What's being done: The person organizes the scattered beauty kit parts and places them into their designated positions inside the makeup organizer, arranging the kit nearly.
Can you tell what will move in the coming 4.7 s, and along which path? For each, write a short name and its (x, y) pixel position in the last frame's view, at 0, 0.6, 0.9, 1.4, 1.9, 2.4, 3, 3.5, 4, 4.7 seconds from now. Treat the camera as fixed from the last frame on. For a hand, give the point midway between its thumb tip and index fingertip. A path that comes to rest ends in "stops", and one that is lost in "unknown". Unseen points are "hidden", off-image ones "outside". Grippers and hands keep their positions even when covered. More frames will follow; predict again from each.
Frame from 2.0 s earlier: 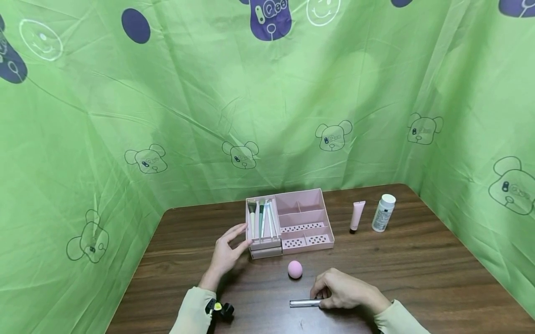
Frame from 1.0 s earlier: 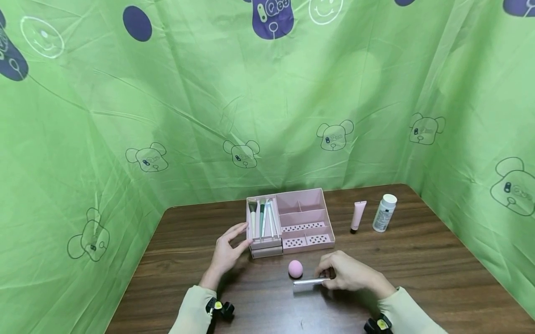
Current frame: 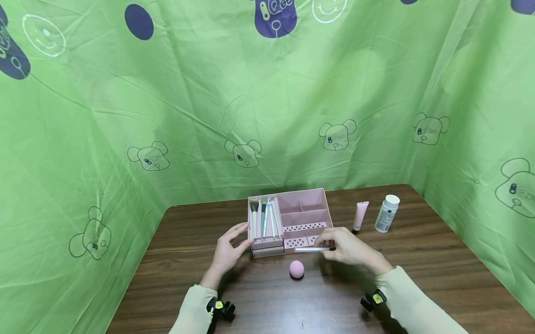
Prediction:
slim silver makeup pen: (314, 250) (311, 239) (310, 234) (308, 229) (307, 226) stops
right hand: (319, 251) (315, 240) (313, 236) (310, 232) (308, 228) stops

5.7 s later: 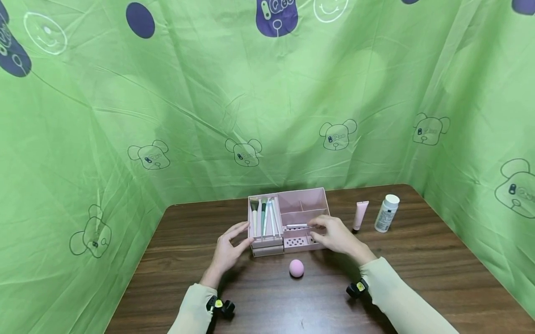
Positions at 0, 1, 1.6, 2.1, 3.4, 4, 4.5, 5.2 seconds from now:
pink makeup sponge: (296, 268) (296, 268) (296, 268) (296, 268) (295, 268) (294, 263) (294, 254) (293, 244)
right hand: (308, 232) (306, 242) (298, 257) (296, 264) (291, 271) (291, 265) (291, 256) (291, 246)

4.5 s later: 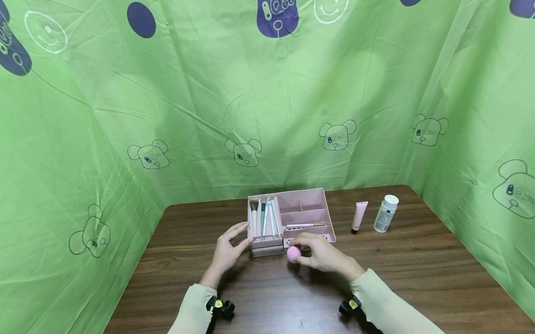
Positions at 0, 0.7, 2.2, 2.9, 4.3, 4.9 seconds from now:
pink makeup sponge: (293, 254) (293, 244) (292, 236) stops
right hand: (291, 256) (290, 246) (290, 237) (291, 240) (293, 239) (302, 228)

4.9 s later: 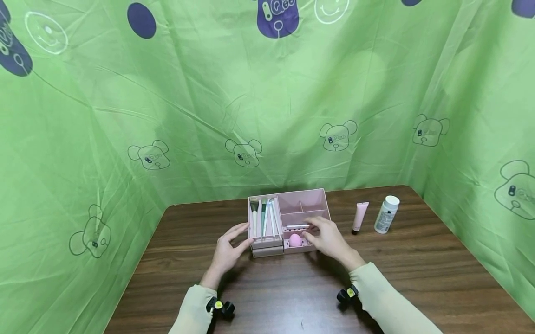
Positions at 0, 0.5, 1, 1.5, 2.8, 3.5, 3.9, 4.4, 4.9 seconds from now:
right hand: (303, 229) (320, 214) (337, 202) (347, 197) (361, 201) (362, 202) (361, 204) (361, 209) (362, 214)

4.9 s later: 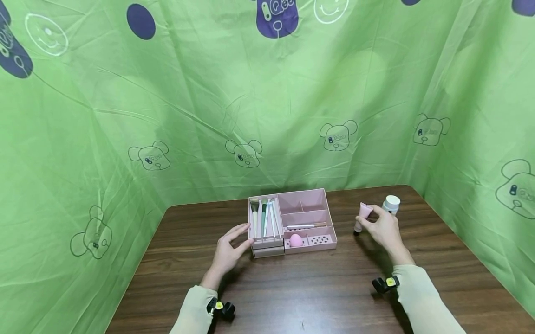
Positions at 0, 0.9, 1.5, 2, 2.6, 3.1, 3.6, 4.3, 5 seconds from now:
pink tube with black cap: (361, 218) (359, 211) (350, 200) (336, 195) (320, 191) (309, 191) (302, 192) (296, 194) (293, 205)
right hand: (363, 214) (359, 208) (350, 196) (337, 191) (318, 186) (307, 187) (299, 188) (293, 191) (291, 204)

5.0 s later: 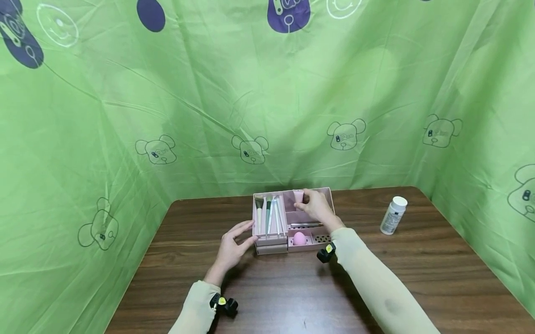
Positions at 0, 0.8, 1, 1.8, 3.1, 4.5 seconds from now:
right hand: (296, 203) (297, 201) (298, 198) (304, 188) (333, 183) (394, 189)

